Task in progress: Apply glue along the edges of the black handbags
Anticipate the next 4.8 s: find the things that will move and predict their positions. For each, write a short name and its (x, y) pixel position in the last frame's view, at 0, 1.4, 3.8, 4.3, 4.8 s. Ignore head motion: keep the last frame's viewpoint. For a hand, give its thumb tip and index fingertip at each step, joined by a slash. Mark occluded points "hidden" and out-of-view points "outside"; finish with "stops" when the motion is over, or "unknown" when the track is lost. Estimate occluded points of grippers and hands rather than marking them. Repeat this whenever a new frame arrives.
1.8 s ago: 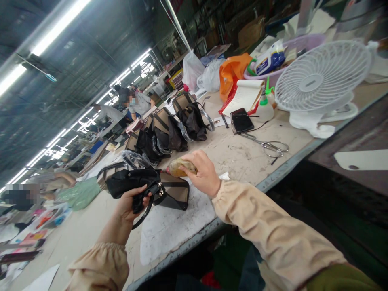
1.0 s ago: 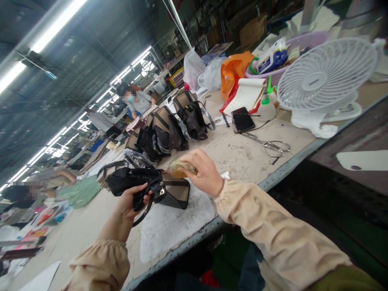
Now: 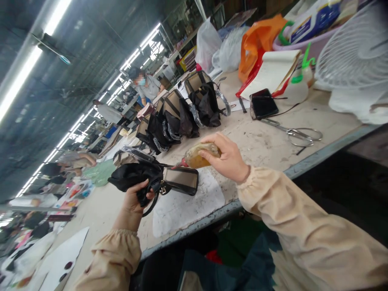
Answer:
glue bottle with red nozzle: (200, 156) (185, 170) (234, 141) (222, 149) (191, 190)
black handbag with lining pulled out: (155, 176) (153, 175) hidden (98, 232) (130, 238)
right hand: (200, 152)/(201, 145) (192, 173)/(183, 173) (240, 134)/(233, 133) (228, 142)/(224, 143) (190, 183)/(194, 173)

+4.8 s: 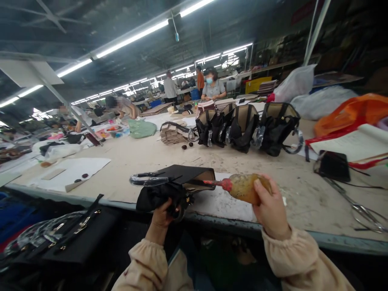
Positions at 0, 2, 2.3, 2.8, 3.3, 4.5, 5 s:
glue bottle with red nozzle: (247, 188) (247, 180) (250, 175) (345, 186) (369, 187) hidden hidden
black handbag with lining pulled out: (173, 188) hidden hidden hidden outside hidden (323, 114)
right hand: (255, 182)/(256, 176) (249, 174)/(248, 172) (259, 169)/(253, 170) (363, 184)/(348, 176) (381, 188)/(368, 182) unknown

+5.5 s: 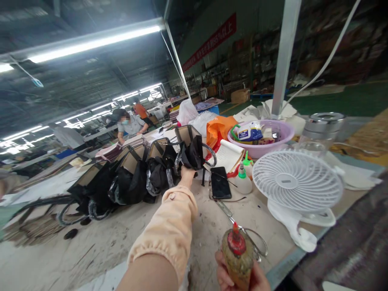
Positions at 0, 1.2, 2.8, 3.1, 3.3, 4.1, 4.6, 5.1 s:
glue bottle with red nozzle: (238, 255) hidden hidden hidden hidden outside stops
black handbag with lining pulled out: (191, 148) hidden (144, 188) stops

